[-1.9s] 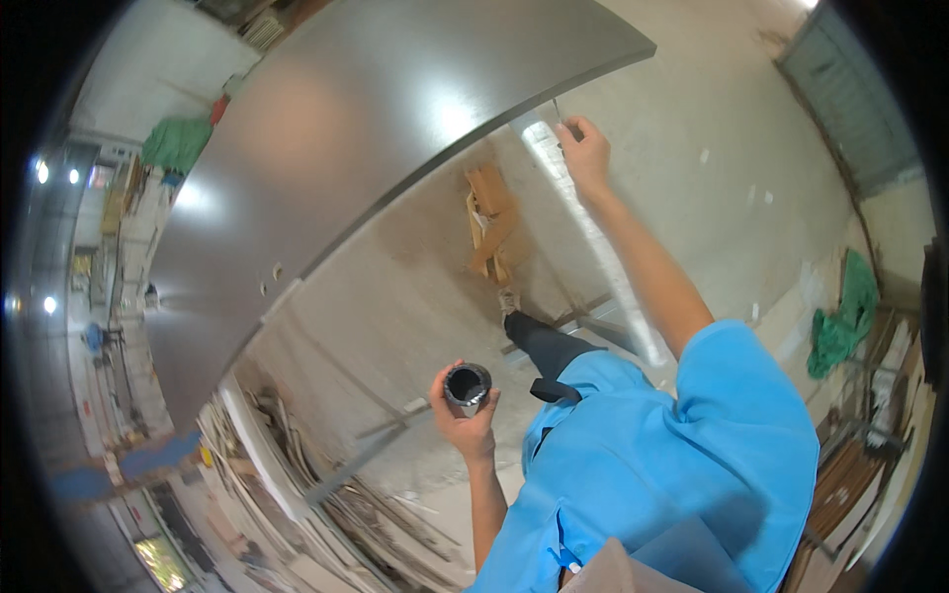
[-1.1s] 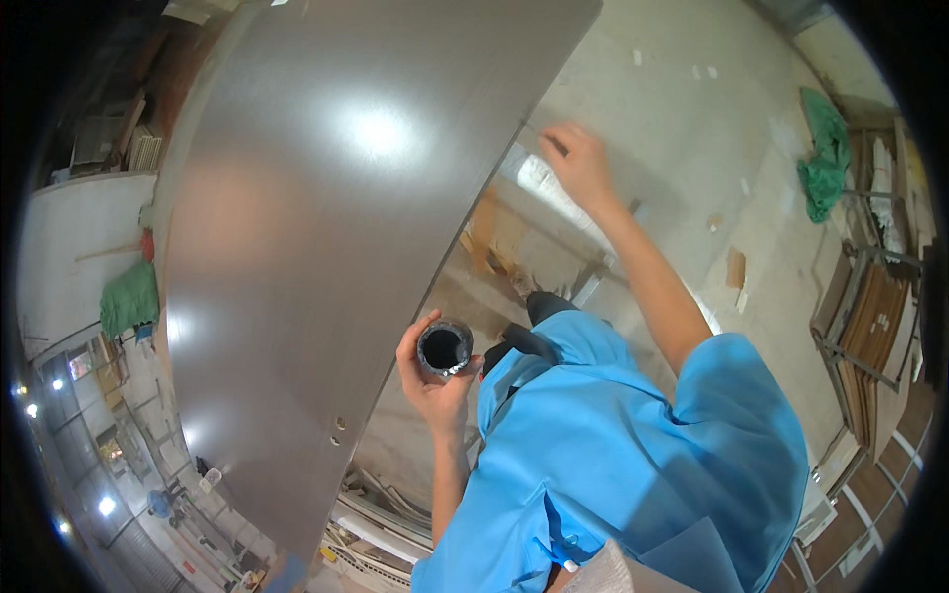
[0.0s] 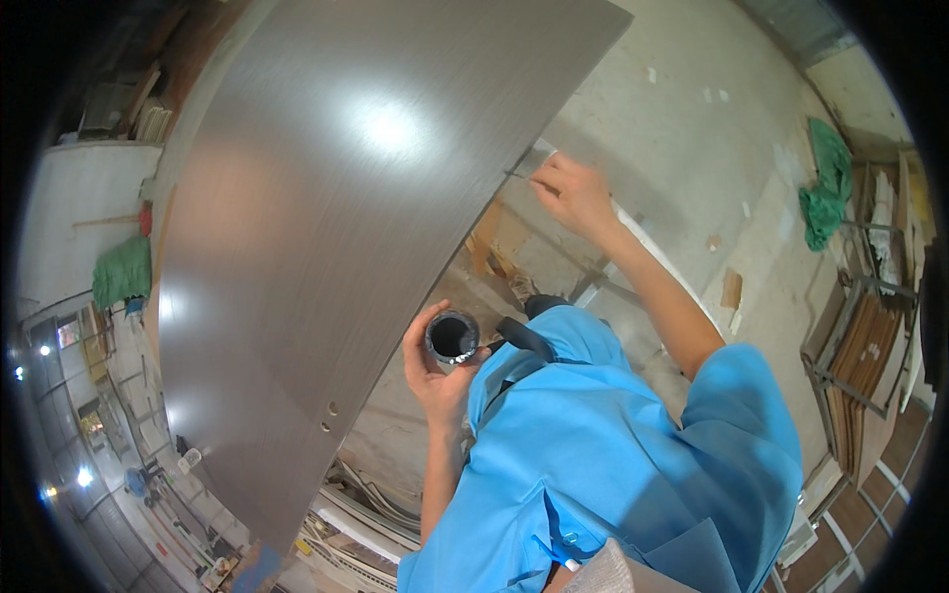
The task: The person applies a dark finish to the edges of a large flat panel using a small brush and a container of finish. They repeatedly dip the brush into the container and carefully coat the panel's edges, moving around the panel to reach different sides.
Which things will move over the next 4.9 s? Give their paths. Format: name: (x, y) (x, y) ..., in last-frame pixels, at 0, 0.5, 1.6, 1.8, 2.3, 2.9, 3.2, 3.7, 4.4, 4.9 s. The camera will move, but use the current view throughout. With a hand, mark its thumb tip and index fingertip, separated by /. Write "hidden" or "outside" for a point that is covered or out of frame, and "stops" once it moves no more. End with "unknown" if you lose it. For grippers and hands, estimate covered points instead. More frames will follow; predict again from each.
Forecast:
small container of dark finish: (452, 337) (450, 342) (452, 351) (449, 351) (448, 352) (448, 347) (449, 351) (447, 363) (458, 362) (456, 363)
small thin brush: (523, 178) (513, 191) (468, 250) hidden hidden hidden (490, 131) (393, 313) (497, 204) (503, 190)
dark wiping cloth: hidden (587, 197) (535, 245) (487, 222) (557, 89) (518, 149) (498, 177) (416, 330) (511, 245) (520, 229)
left hand: (492, 351)/(437, 310) (489, 354)/(434, 317) (487, 360)/(439, 328) (484, 359)/(435, 328) (486, 360)/(429, 330) (490, 354)/(429, 321) (492, 356)/(431, 323) (480, 371)/(434, 342) (485, 372)/(446, 343) (484, 373)/(446, 343)
right hand: (542, 175)/(542, 172) (522, 193)/(526, 189) (475, 250)/(479, 245) (486, 188)/(489, 180) (547, 71)/(546, 56) (520, 118)/(516, 103) (497, 151)/(492, 139) (407, 315)/(405, 308) (503, 210)/(506, 206) (504, 201)/(507, 195)

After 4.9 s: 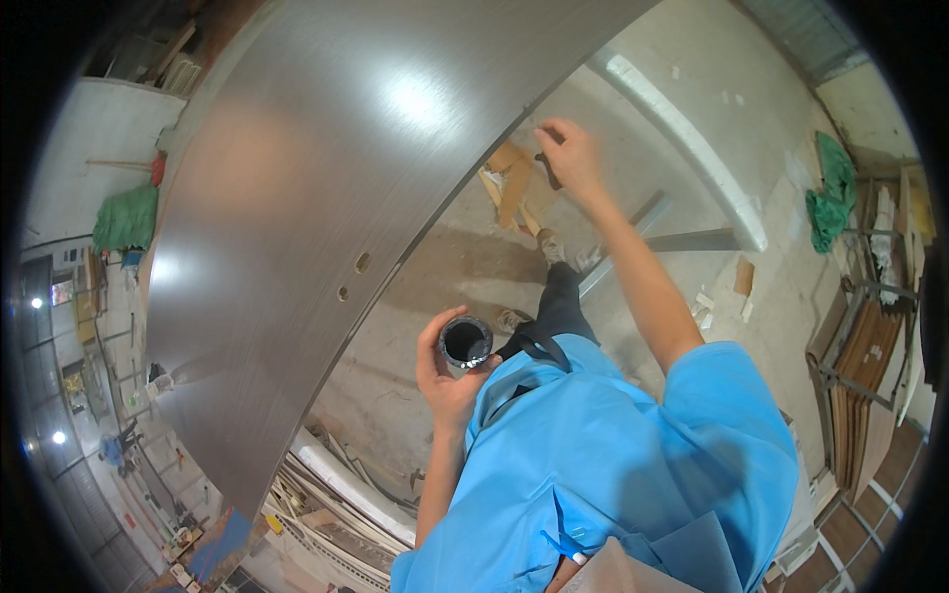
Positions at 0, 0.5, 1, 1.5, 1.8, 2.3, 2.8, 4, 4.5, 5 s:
small container of dark finish: (464, 342) (465, 343) (466, 342) (467, 346) (466, 348) (466, 347) (468, 349) (478, 329) (490, 315) (496, 298)
small thin brush: (535, 122) (513, 150) (496, 173) (477, 194) (481, 195) (443, 245) (461, 214) (508, 156) (533, 133) (526, 132)
dark wiping cloth: (552, 172) (541, 195) (529, 219) (504, 240) (510, 240) (520, 240) (531, 240) hidden hidden (547, 181)
left hand: (503, 357)/(452, 314) (503, 358)/(451, 316) (502, 357)/(452, 317) (502, 361)/(451, 323) (500, 362)/(450, 326) (499, 359)/(448, 326) (501, 362)/(449, 327) (513, 346)/(466, 302) (525, 331)/(479, 284) (532, 319)/(484, 268)
right hand: (536, 134)/(539, 129) (522, 152)/(524, 147) (511, 173)/(514, 166) (488, 198)/(491, 191) (484, 203)/(486, 196) (451, 250)/(452, 241) (461, 227)/(464, 221) (507, 169)/(510, 167) (534, 139)/(538, 134) (537, 135)/(539, 131)

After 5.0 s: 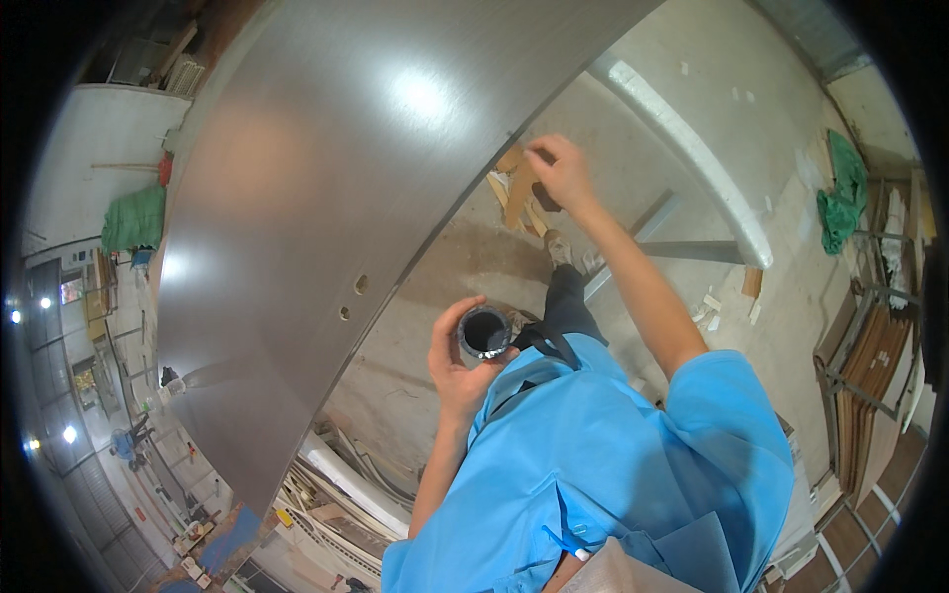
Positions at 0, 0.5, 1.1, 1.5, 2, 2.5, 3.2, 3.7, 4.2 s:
small container of dark finish: (485, 332) (494, 305) (507, 264) (511, 247) (518, 221) (517, 222) (447, 393) (417, 425) (397, 408)
small thin brush: (522, 145) (562, 105) (547, 125) (566, 104) (561, 113) hidden hidden (339, 331) (401, 410)
dark wiping cloth: (544, 197) (569, 152) (576, 171) (589, 149) (583, 152) (619, 26) (424, 241) (390, 374) (427, 346)
left hand: (521, 352)/(472, 302) (530, 330)/(482, 274) (547, 292)/(498, 231) (550, 269)/(503, 214) (559, 246)/(508, 191) (556, 246)/(502, 195) (485, 390)/(423, 368) (450, 424)/(392, 405) (422, 407)/(368, 397)
right hand: (533, 149)/(536, 144) (559, 122)/(562, 119) (561, 123)/(563, 119) (577, 104)/(580, 101) (572, 112)/(573, 109) outside (396, 276)/(389, 274) (358, 346)/(355, 338) (435, 402)/(418, 406)

